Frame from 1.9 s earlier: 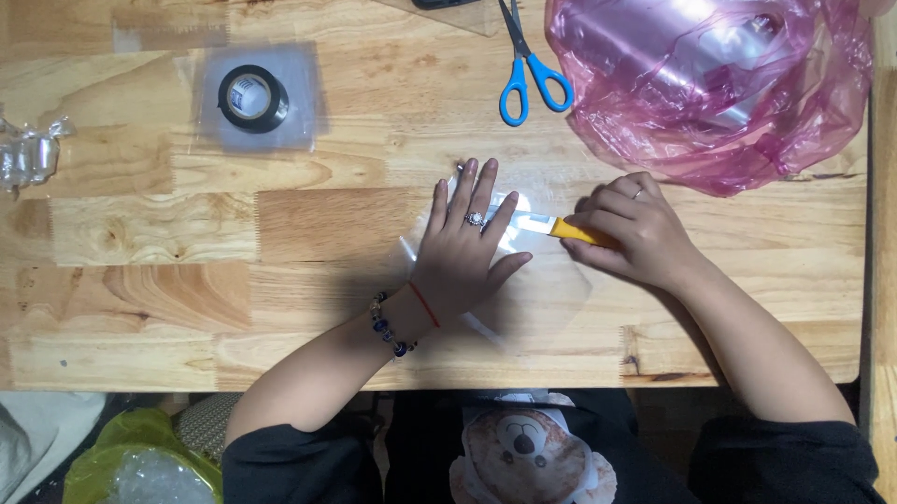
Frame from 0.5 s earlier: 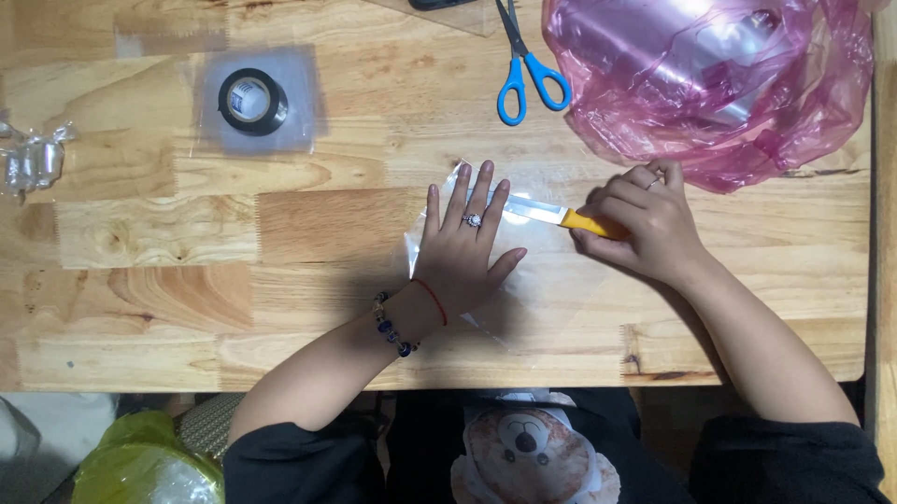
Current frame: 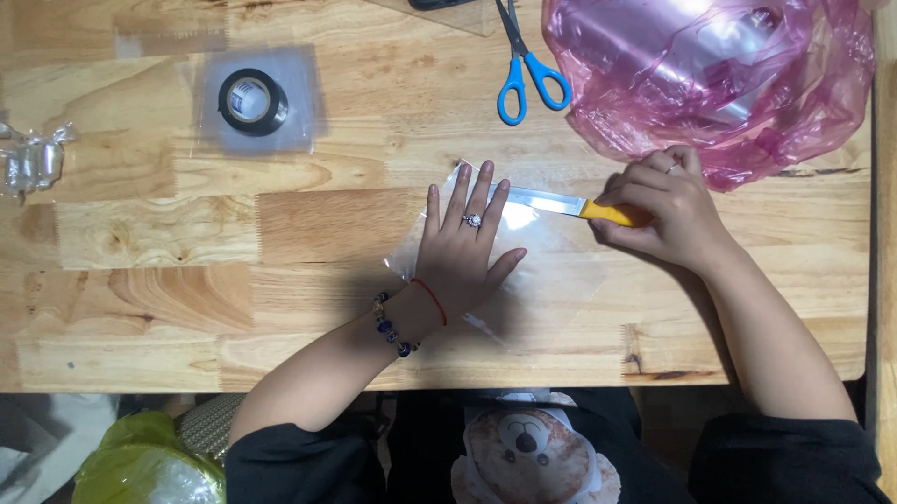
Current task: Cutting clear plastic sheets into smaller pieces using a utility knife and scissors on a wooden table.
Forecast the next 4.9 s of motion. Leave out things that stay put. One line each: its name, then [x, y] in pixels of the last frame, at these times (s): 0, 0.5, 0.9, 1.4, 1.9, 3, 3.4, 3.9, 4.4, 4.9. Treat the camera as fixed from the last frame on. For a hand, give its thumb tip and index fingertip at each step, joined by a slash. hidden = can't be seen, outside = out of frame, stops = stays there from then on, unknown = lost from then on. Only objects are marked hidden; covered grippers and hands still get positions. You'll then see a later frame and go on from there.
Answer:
yellow-handled knife: [583, 209] [556, 225] [556, 222] [553, 218] [564, 215] [544, 222] [539, 220] [541, 219] [540, 217] [552, 217]
left hand: [525, 249]/[507, 182] [538, 269]/[522, 201] [538, 265]/[524, 197] [536, 263]/[508, 187] [535, 263]/[506, 187] stops
right hand: [595, 219]/[603, 204] [570, 235]/[577, 222] [568, 232]/[576, 220] [566, 228]/[576, 216] [575, 225]/[589, 210] [554, 235]/[556, 216] [549, 234]/[543, 219] [553, 233]/[547, 218] [554, 229]/[547, 217] [560, 227]/[556, 217]

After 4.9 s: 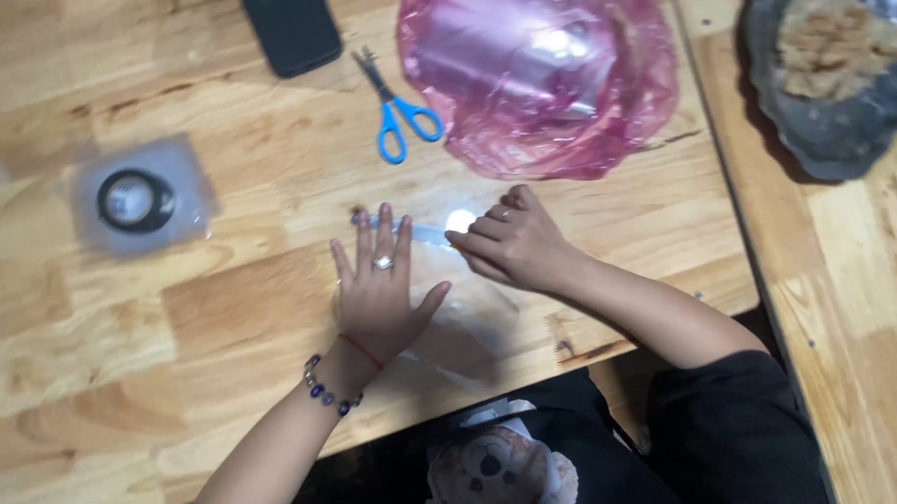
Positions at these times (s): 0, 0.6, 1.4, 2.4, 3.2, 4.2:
yellow-handled knife: [451, 238] [452, 239] [437, 232] [439, 229] [432, 224] [429, 229]
clear plastic sheet: [428, 305] [430, 300] [423, 290] stops
left hand: [449, 286]/[407, 217] [447, 284]/[401, 216] [439, 270]/[397, 206] stops
right hand: [459, 246]/[456, 237] [460, 248]/[452, 234] [440, 243]/[434, 228] [453, 243]/[437, 228] [443, 237]/[431, 221] [439, 242]/[427, 229]

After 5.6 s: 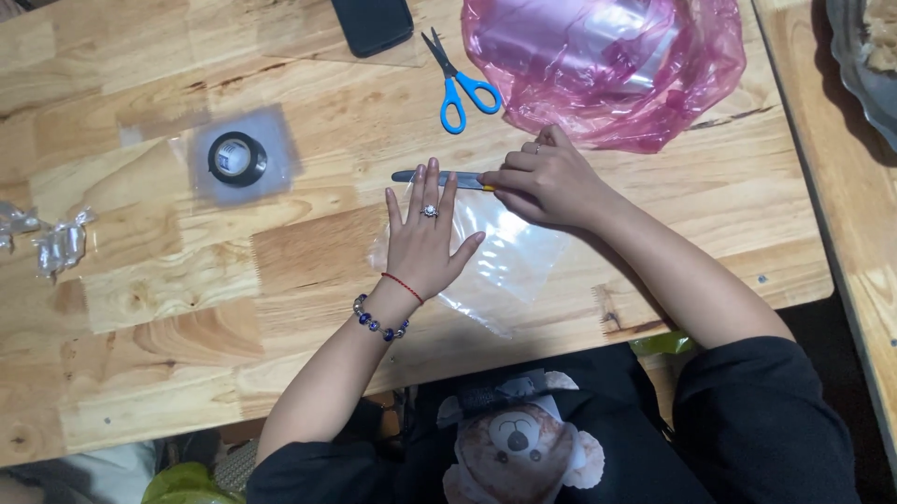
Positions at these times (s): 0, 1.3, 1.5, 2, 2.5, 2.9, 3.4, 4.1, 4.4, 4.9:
yellow-handled knife: [485, 182] [479, 185] [480, 183] [476, 190] [474, 183] [477, 180] [494, 168] [511, 152] stops
left hand: [483, 232]/[453, 176] [485, 231]/[452, 173] [485, 231]/[450, 173] [483, 228]/[449, 172] [483, 229]/[450, 170] [484, 229]/[453, 171] [483, 230]/[454, 172] [485, 239]/[431, 156] [470, 237]/[413, 150] [488, 274]/[465, 165]
right hand: [494, 189]/[487, 182] [487, 196]/[482, 185] [490, 194]/[483, 184] [484, 198]/[481, 189] [481, 192]/[477, 183] [488, 188]/[482, 178] [507, 175]/[499, 167] [520, 175]/[515, 154] [513, 178]/[510, 156] [493, 211]/[512, 177]

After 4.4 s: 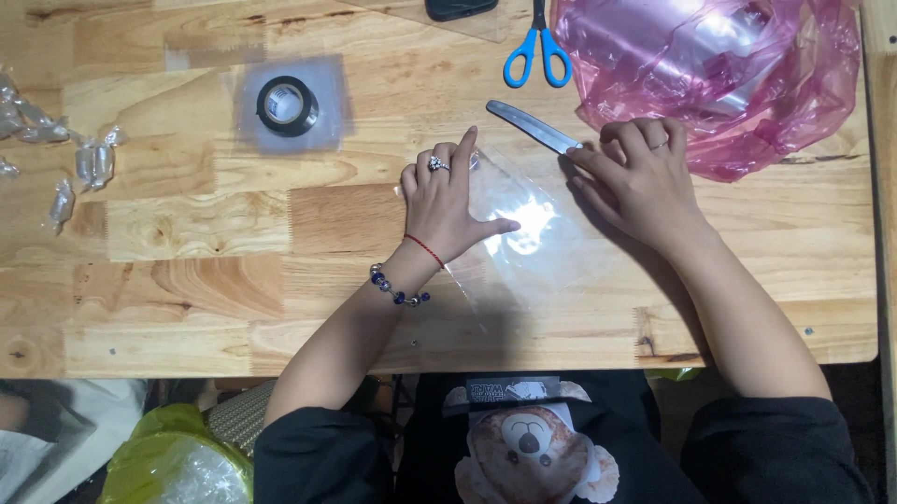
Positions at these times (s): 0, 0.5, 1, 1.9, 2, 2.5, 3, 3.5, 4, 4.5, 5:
blue-handled scissors: [538, 29] [538, 29] [538, 29] [538, 29] [520, 35] [535, 87] [573, 139] [542, 169] [556, 184] [545, 193] [538, 184]
left hand: [513, 232]/[473, 130] [527, 273]/[527, 157] [526, 275]/[526, 151] [527, 278]/[525, 160] [525, 279]/[524, 163] [515, 196]/[509, 173] [512, 190]/[501, 186] [498, 180]/[497, 189] [497, 169]/[511, 171] [501, 176]/[517, 175] [500, 177]/[518, 179]
right hand: [573, 180]/[575, 155] [544, 210]/[571, 178] [551, 192]/[558, 182] [522, 70]/[558, 76] [527, 53]/[563, 61] [610, 110]/[628, 98] [611, 193]/[609, 157] [581, 221]/[584, 205] [604, 231]/[603, 221] [592, 243]/[586, 225] [588, 236]/[581, 222]

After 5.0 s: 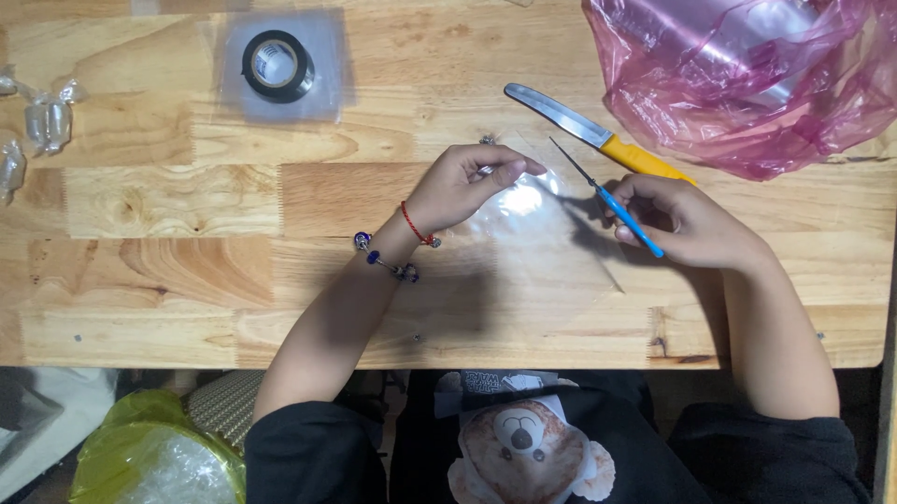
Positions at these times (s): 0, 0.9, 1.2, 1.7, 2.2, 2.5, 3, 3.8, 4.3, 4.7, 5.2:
blue-handled scissors: [601, 192] [607, 191] [624, 178] [620, 198] [600, 197] [592, 195] [589, 193] [591, 190] [623, 150] [603, 172] [619, 162]
clear plastic sheet: [527, 232] [548, 231] [538, 229] [534, 227] [534, 231] [531, 232] [530, 233] [532, 231] [530, 229] [528, 245] [516, 242]
left hand: [524, 167]/[543, 170] [529, 193]/[535, 187] [534, 182]/[539, 180] [530, 174]/[532, 181] [530, 184]/[540, 187] [535, 190]/[543, 191] [533, 185]/[540, 185] [530, 183]/[536, 185] [517, 166]/[525, 170] [514, 235]/[512, 244] [477, 232]/[457, 226]
right hand: [613, 235]/[605, 219] [606, 233]/[617, 216] [620, 223]/[625, 205] [631, 243]/[622, 222] [605, 238]/[607, 221] [599, 237]/[601, 227] [592, 231]/[595, 224] [597, 226]/[605, 228] [626, 183]/[616, 189] [628, 203]/[640, 180] [637, 199]/[645, 181]

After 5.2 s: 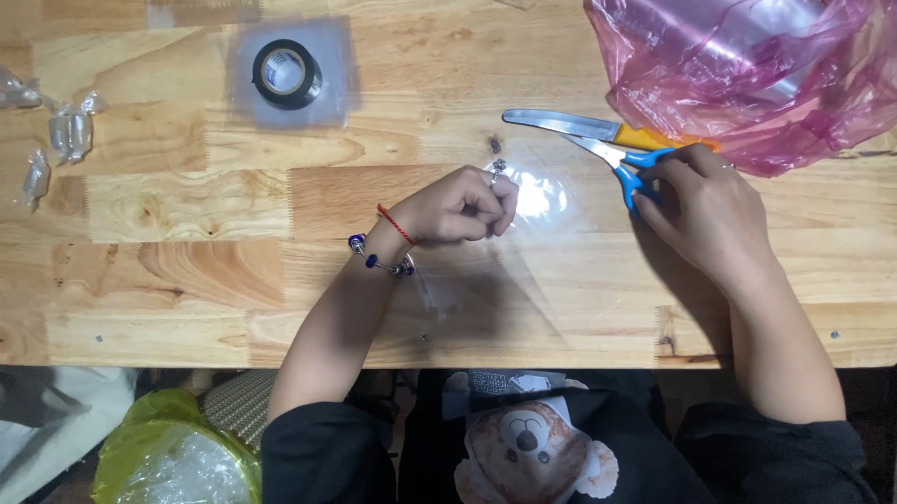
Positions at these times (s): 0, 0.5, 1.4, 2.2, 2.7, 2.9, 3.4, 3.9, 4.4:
clear plastic sheet: [519, 241] [519, 240] [519, 239] [526, 233] [535, 236] [534, 241] [551, 242] [522, 252] [496, 241]
clear plastic piece: hidden hidden hidden hidden [460, 182] [418, 170] [408, 120] [403, 113] [401, 114]
left hand: [480, 231]/[460, 226] [493, 238]/[468, 234] [497, 228]/[468, 219] [520, 204]/[511, 194] [496, 176]/[492, 136] [453, 141]/[419, 84] [447, 113]/[434, 112] [484, 130]/[430, 65] [479, 211]/[430, 71]
right hand: [641, 197]/[649, 178] [550, 216]/[543, 174] [554, 242]/[564, 203] [565, 240]/[588, 220] [562, 253]/[549, 215] [580, 263]/[562, 227] [553, 253]/[528, 224] [481, 257]/[458, 215] [566, 178]/[575, 157]

